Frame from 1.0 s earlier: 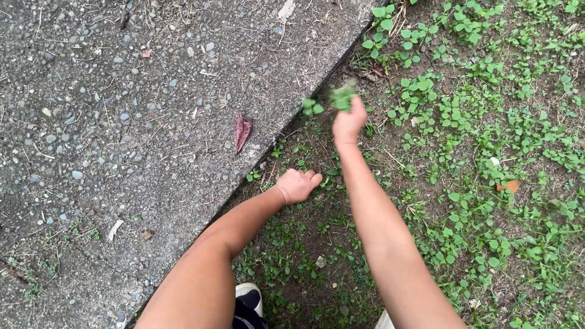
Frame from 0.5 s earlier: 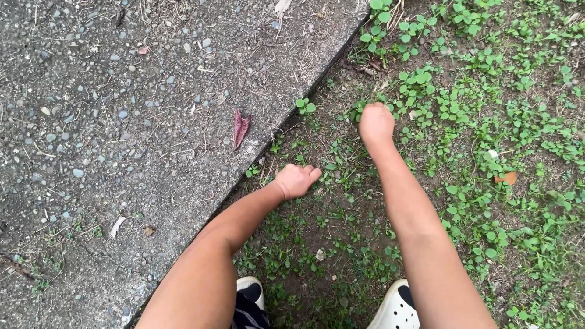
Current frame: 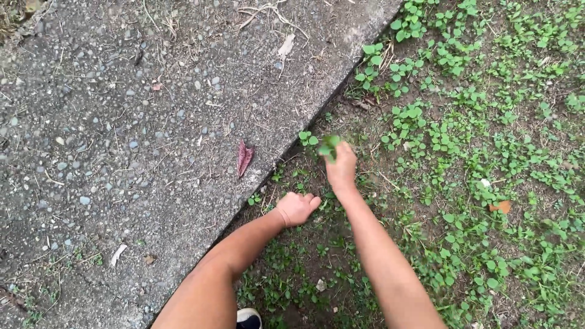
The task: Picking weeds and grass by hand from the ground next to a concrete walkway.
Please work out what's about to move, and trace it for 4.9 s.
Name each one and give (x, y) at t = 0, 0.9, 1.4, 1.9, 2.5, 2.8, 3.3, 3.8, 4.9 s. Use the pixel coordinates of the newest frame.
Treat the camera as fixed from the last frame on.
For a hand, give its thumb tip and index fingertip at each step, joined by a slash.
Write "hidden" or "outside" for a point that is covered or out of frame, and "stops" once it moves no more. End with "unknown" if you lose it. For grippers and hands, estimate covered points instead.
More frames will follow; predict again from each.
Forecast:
bunch of green weeds: (329, 146) (477, 101) (469, 137) (431, 126) (400, 118) (399, 112) (389, 111) (373, 140) (400, 141)
small round-leaved weed sprig: (308, 139) (308, 139) (308, 139) (291, 127) (331, 190) (345, 210) (349, 213) (333, 222) (343, 215)
left hand: (310, 207)/(314, 203) (314, 202)/(316, 200) (322, 182)/(326, 171) (305, 140)/(301, 141) (339, 194)/(342, 198) (351, 218)/(353, 223) (353, 221)/(354, 230) (340, 229)/(343, 236) (343, 223)/(346, 229)
right hand: (324, 150)/(327, 140) (468, 117)/(470, 88) (460, 159)/(453, 136) (392, 147)/(388, 139) (411, 120)/(402, 109) (409, 108)/(401, 109) (397, 117)/(387, 114) (382, 138)/(377, 141) (411, 158)/(397, 151)

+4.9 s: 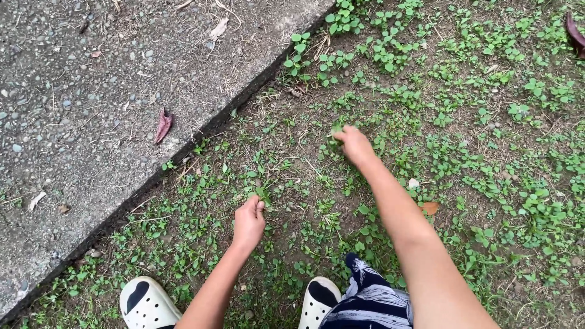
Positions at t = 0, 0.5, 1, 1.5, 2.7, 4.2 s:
bunch of green weeds: (336, 132) (314, 148) (364, 150) (372, 186) (372, 137) (12, 272)
small round-leaved weed sprig: (261, 195) (264, 194) (298, 206) (324, 201) (288, 211) hidden
left hand: (260, 203)/(263, 210) (268, 201)/(270, 211) (311, 218)/(305, 220) (318, 214)/(322, 213) (288, 226)/(296, 229) (18, 287)/(11, 264)
right hand: (346, 150)/(333, 141) (326, 161)/(315, 158) (356, 178)/(350, 159) (371, 221)/(363, 186) (366, 148)/(376, 133) (305, 136)/(251, 135)

